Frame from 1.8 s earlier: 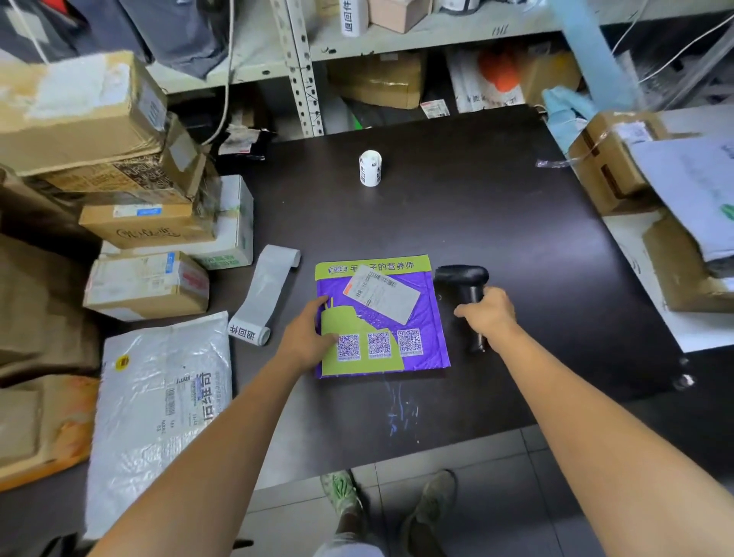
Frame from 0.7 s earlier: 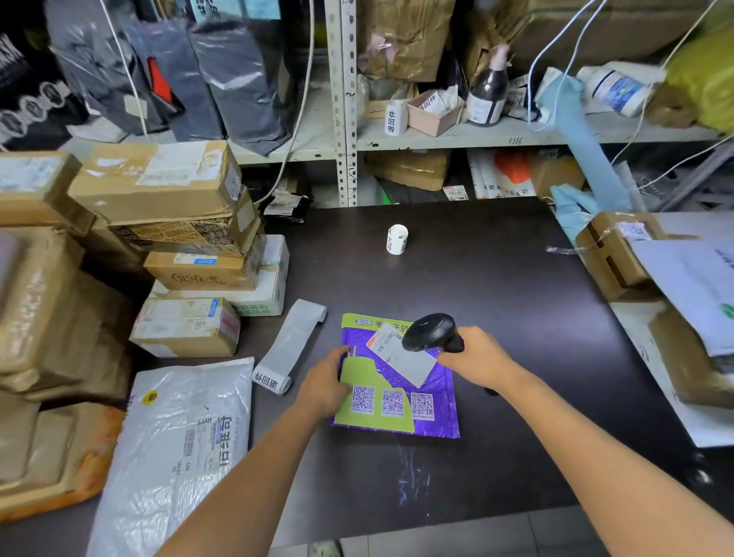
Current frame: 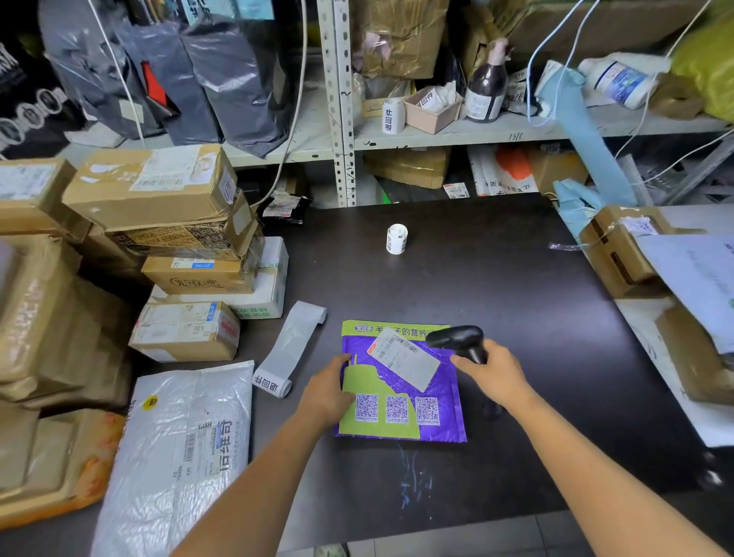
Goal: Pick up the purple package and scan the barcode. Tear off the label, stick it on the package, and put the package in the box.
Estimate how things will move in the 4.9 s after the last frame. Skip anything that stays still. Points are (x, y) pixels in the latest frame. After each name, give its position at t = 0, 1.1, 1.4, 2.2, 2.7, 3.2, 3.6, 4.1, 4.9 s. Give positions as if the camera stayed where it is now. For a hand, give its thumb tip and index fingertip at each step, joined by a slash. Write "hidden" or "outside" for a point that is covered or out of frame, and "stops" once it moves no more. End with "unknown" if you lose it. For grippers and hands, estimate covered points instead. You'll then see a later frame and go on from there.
black barcode scanner: (470, 354) (506, 366) stops
label roll with unrolled backing strip: (288, 350) (288, 350) (288, 350) (299, 324) (294, 330) (286, 340) (297, 327) (288, 334) (288, 334)
small white printed sticker: hidden hidden hidden (293, 327) (285, 351) (280, 356) (343, 299) (392, 320) (420, 369)
left hand: (351, 393)/(349, 354) (281, 381)/(278, 360) (256, 384)/(250, 362) (288, 355)/(275, 346) (275, 347)/(274, 343) (265, 357)/(269, 344) (268, 336)/(261, 315) (345, 365)/(334, 349) (343, 374)/(337, 349)
right hand: (454, 359)/(464, 350) (404, 354)/(403, 359) (309, 367)/(319, 383) (316, 313)/(320, 313) (290, 325)/(287, 327) (284, 332)/(283, 343) (344, 298)/(359, 315) (404, 330)/(409, 336) (420, 362)/(422, 362)

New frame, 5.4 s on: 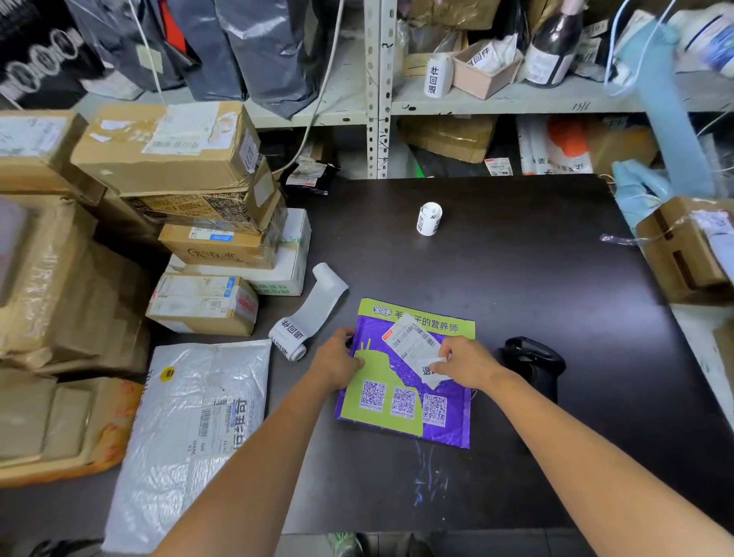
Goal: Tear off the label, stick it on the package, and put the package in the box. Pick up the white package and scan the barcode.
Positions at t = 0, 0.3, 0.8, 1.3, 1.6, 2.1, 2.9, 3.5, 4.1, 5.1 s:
purple and green mailer: (408, 371) (406, 370) (395, 378) outside outside hidden outside outside hidden hidden
small white printed sticker: (434, 371) (431, 367) (423, 376) outside outside hidden outside outside hidden hidden
left hand: (361, 362)/(355, 334) (357, 363)/(351, 337) (350, 386)/(340, 329) outside outside unknown
right hand: (431, 366)/(443, 361) (443, 356)/(467, 337) (428, 361)/(437, 328) (241, 487)/(214, 444) outside unknown

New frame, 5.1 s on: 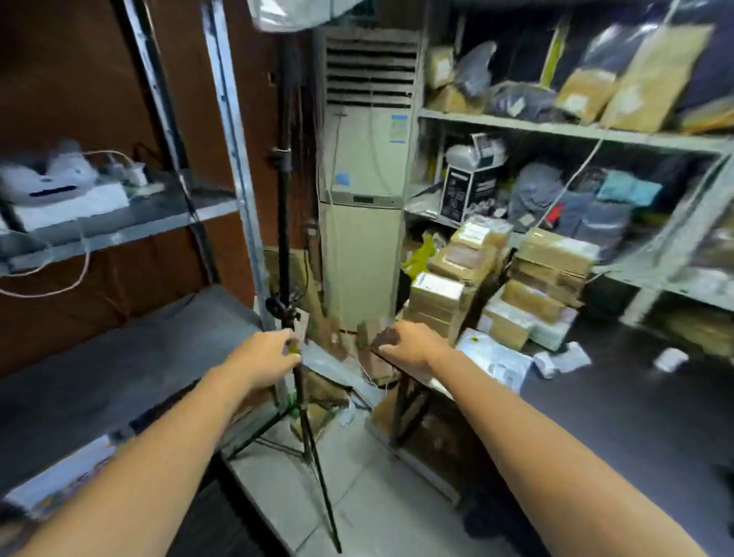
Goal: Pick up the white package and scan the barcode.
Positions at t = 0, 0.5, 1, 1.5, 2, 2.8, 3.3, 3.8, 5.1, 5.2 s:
black barcode scanner: hidden outside outside outside outside outside outside (733, 483) outside outside
white bubble mailer: (491, 362) (491, 362) (484, 374) (484, 385) (565, 365) (627, 426) stops
left hand: (303, 352)/(301, 339) (462, 368)/(456, 356) (463, 365)/(456, 351) (470, 381)/(457, 356) (549, 366)/(537, 336) (606, 417)/(600, 391) stops
right hand: (379, 348)/(389, 341) (532, 380)/(536, 378) (509, 375)/(517, 368) (509, 386)/(509, 365) (593, 363)/(597, 340) (650, 433)/(663, 421) outside (719, 471)/(728, 474) (729, 463)/outside (727, 475)/outside

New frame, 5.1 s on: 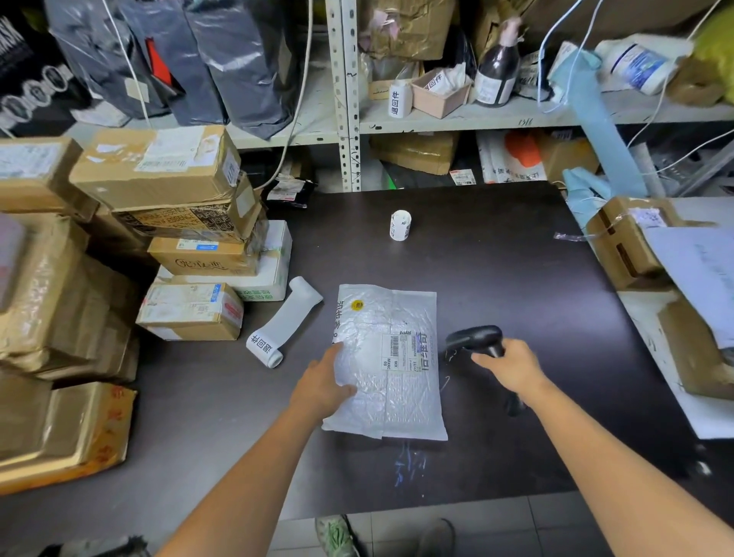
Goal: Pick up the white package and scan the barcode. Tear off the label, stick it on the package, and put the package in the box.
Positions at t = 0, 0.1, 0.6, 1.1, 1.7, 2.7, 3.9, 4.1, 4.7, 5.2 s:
white bubble mailer: (387, 362) (386, 361) (386, 362) (381, 359) (381, 359) (381, 359) (384, 362) (386, 361) (382, 343) (378, 333)
small white printed sticker: hidden hidden hidden hidden (259, 336) (263, 350) (387, 337) (397, 354) (382, 346) (391, 355)
left hand: (356, 385)/(340, 341) (356, 385)/(340, 341) (349, 384)/(336, 350) (236, 365)/(229, 348) (251, 349)/(250, 334) (249, 344)/(257, 339) (334, 371)/(324, 348) (342, 374)/(332, 347) (339, 360)/(333, 336) (343, 352)/(333, 329)
right hand: (473, 357)/(485, 358) (475, 365)/(487, 365) (488, 348)/(510, 329) (328, 339)/(338, 338) (279, 332)/(275, 334) (261, 335)/(259, 336) (397, 341)/(400, 337) (405, 355)/(407, 351) (392, 345)/(393, 340) (394, 352)/(401, 347)

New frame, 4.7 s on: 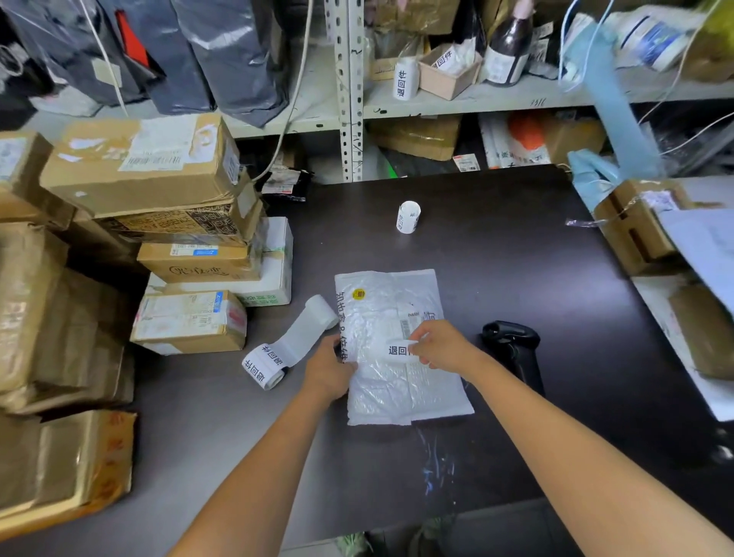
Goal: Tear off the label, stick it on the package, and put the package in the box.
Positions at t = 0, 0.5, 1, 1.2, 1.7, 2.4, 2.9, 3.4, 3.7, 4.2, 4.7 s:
white bubble mailer: (398, 346) (394, 335) (398, 334) (399, 339) (328, 382) hidden hidden outside outside outside hidden
small white printed sticker: (401, 350) (410, 358) (412, 359) (413, 365) (362, 406) hidden hidden outside outside outside hidden
left hand: (355, 366)/(345, 340) (358, 357)/(345, 333) (359, 357)/(345, 333) (359, 365)/(349, 336) (280, 447)/(244, 417) unknown
right hand: (412, 348)/(412, 343) (414, 356)/(421, 350) (428, 348)/(451, 328) (422, 340)/(440, 323) (355, 367)/(356, 339) unknown

